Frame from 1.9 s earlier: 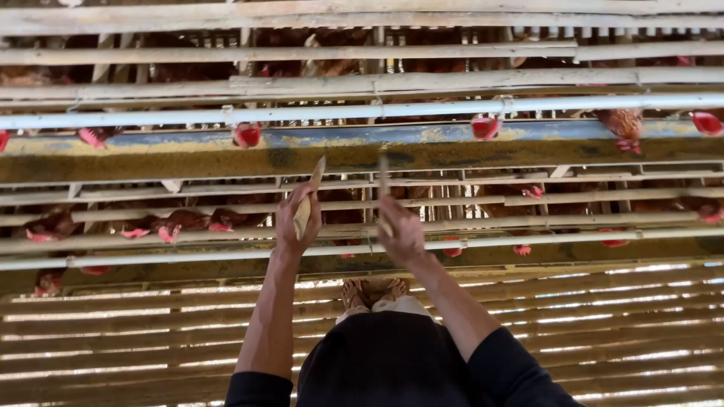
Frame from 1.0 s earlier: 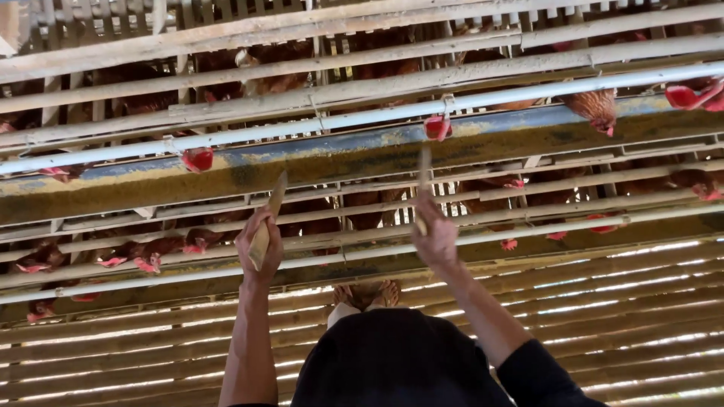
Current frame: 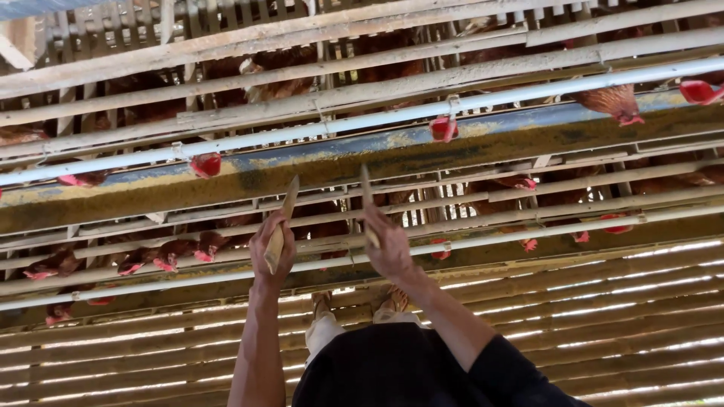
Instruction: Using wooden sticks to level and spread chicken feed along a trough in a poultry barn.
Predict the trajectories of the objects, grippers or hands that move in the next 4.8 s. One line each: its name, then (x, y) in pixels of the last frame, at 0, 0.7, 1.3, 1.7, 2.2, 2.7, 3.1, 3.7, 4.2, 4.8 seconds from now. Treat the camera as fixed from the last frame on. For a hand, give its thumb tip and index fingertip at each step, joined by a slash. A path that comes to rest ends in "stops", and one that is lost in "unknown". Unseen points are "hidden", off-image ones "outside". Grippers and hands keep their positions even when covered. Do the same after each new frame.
light wooden pointed stick: (283, 224) (217, 234) (180, 242) (223, 220) (228, 214) (201, 226) (165, 232) (160, 244) (170, 242) (164, 236)
darker wooden pointed stick: (369, 207) (314, 211) (267, 216) (304, 214) (398, 190) (280, 206) (205, 212) (247, 209) (273, 203) (268, 200)
left hand: (286, 223)/(287, 219) (221, 233)/(224, 229) (183, 244)/(186, 239) (227, 223)/(226, 215) (236, 213)/(238, 211) (206, 226)/(209, 225) (171, 236)/(173, 229) (165, 245)/(164, 241) (176, 246)/(176, 239) (168, 233)/(171, 229)
right hand: (372, 230)/(357, 204) (313, 233)/(299, 228) (268, 231)/(253, 230) (307, 222)/(289, 210) (395, 199)/(387, 190) (283, 223)/(271, 218) (206, 232)/(195, 226) (252, 217)/(236, 212) (289, 206)/(279, 198) (283, 199)/(279, 191)

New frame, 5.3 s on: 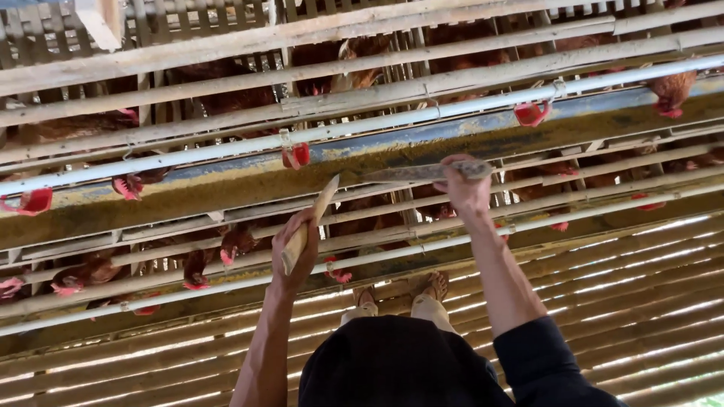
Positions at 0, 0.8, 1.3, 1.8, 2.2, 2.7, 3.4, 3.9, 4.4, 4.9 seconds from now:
light wooden pointed stick: (310, 223) (313, 224) (314, 227) (307, 221) (324, 225) (276, 234) (281, 233) (311, 235) (292, 236) (207, 251)
darker wooden pointed stick: (428, 173) (406, 185) (411, 189) (464, 189) (406, 208) (498, 178) (434, 201) (450, 205) (452, 204) (427, 210)
left hand: (313, 222)/(317, 214) (318, 224)/(320, 219) (319, 228)/(322, 224) (311, 220)/(313, 219) (330, 230)/(331, 222) (279, 232)/(281, 229) (287, 232)/(289, 228) (318, 234)/(318, 230) (301, 234)/(302, 233) (215, 252)/(216, 250)
right hand: (447, 171)/(440, 163) (429, 185)/(423, 178) (430, 193)/(424, 184) (484, 195)/(477, 186) (414, 227)/(402, 214) (491, 188)/(482, 179) (436, 219)/(424, 211) (455, 226)/(443, 217) (459, 227)/(448, 218) (432, 235)/(420, 222)

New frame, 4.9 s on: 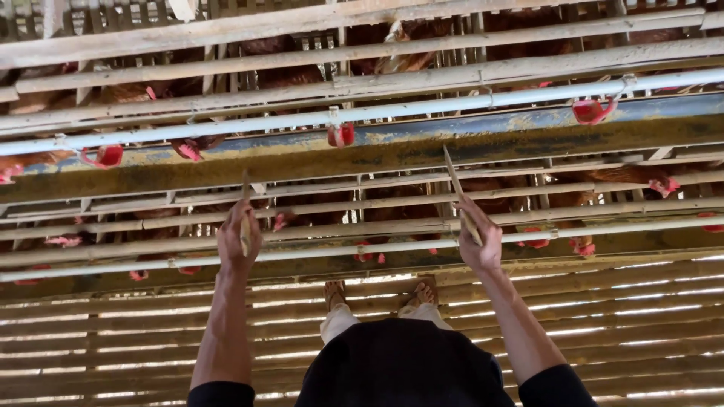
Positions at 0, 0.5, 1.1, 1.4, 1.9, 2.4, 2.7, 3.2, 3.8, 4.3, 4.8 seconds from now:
light wooden pointed stick: (246, 213) (233, 210) (186, 223) (201, 222) (201, 217) (200, 225) (198, 228) (245, 209) (274, 208) (313, 203) (239, 211)
darker wooden pointed stick: (462, 196) (363, 197) (297, 193) (257, 206) (263, 198) (232, 208) (308, 191) (331, 194) (384, 194) (391, 204) (400, 200)
left hand: (252, 215)/(253, 213) (241, 216)/(242, 212) (190, 226)/(193, 223) (208, 226)/(208, 222) (208, 219)/(209, 211) (209, 230)/(209, 223) (206, 230)/(207, 224) (250, 210)/(251, 203) (281, 210)/(283, 205) (318, 207)/(320, 206) (243, 208)/(248, 214)
right hand: (464, 221)/(453, 206) (365, 222)/(351, 208) (294, 225)/(277, 215) (260, 235)/(244, 228) (268, 209)/(253, 204) (240, 235)/(224, 230) (309, 226)/(295, 207) (333, 215)/(314, 206) (385, 208)/(373, 204) (397, 225)/(383, 214) (401, 219)/(401, 208)

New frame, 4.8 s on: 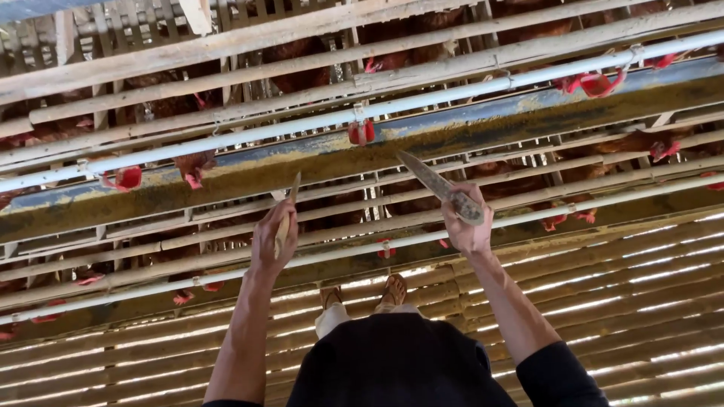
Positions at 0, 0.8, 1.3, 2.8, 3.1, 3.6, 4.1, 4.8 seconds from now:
light wooden pointed stick: (287, 215) (250, 213) (234, 215) (228, 211) (234, 212) (231, 215) (236, 217) (238, 216)
darker wooden pointed stick: (440, 188) (363, 170) (361, 201) (327, 194) (329, 192) (326, 191) (329, 193) (349, 182)
left hand: (291, 211)/(297, 216) (258, 215)/(259, 211) (240, 215)/(242, 214) (238, 213)/(236, 213) (243, 212)/(243, 214) (239, 215)/(240, 215) (243, 218)/(245, 216) (242, 217)/(246, 216)
right hand: (443, 206)/(443, 195) (370, 168)/(366, 172) (374, 209)/(373, 218) (336, 201)/(335, 212) (338, 195)/(336, 206) (335, 197)/(332, 207) (336, 203)/(335, 213) (361, 183)/(357, 191)

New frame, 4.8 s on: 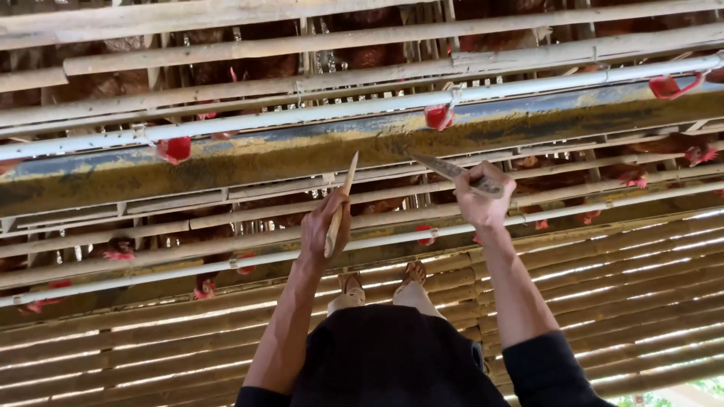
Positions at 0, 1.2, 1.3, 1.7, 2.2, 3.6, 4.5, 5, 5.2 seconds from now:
light wooden pointed stick: (342, 205) (339, 206) (338, 208) (337, 204) (371, 197) (366, 197) (366, 199) stops
darker wooden pointed stick: (455, 174) (470, 178) (462, 181) (462, 169) (467, 177) (446, 188) (437, 189) (436, 189) (406, 197)
left hand: (346, 206)/(351, 206) (344, 206)/(349, 205) (343, 207)/(347, 207) (341, 204)/(347, 206) (378, 202)/(382, 203) (370, 206)/(371, 211) (370, 208)/(371, 210) (368, 203)/(370, 206) (365, 208)/(366, 211)
right hand: (467, 176)/(466, 184) (480, 181)/(476, 189) (472, 187)/(467, 198) (474, 174)/(471, 184) (479, 181)/(474, 190) (453, 201)/(456, 208) (432, 212)/(436, 216) (429, 208)/(422, 203) (411, 221)/(400, 215)

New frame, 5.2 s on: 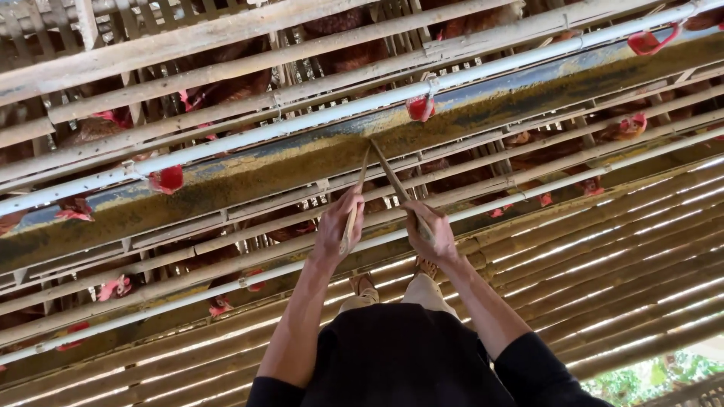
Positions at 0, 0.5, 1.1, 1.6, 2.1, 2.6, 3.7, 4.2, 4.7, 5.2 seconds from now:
light wooden pointed stick: (355, 201) (319, 224) (300, 233) (304, 228) (297, 231) (293, 237) (295, 226) (339, 210) (319, 220) (270, 238)
darker wooden pointed stick: (400, 191) (386, 196) (354, 208) (360, 206) (399, 194) (364, 194) (413, 208) (429, 206) stops
left hand: (360, 208)/(362, 211) (325, 231)/(329, 233) (306, 240)/(309, 240) (311, 238)/(313, 236) (304, 233)/(308, 232) (300, 240)/(305, 238) (305, 232)/(306, 229) (342, 209)/(341, 203) (321, 222)/(320, 215) (277, 240)/(277, 238)
right hand: (409, 215)/(397, 211) (396, 225)/(379, 217) (356, 236)/(347, 229) (372, 234)/(353, 227) (398, 214)/(385, 206) (361, 222)/(347, 209) (425, 231)/(413, 223) (439, 228)/(430, 218) (439, 232)/(430, 221) (443, 235)/(435, 223)

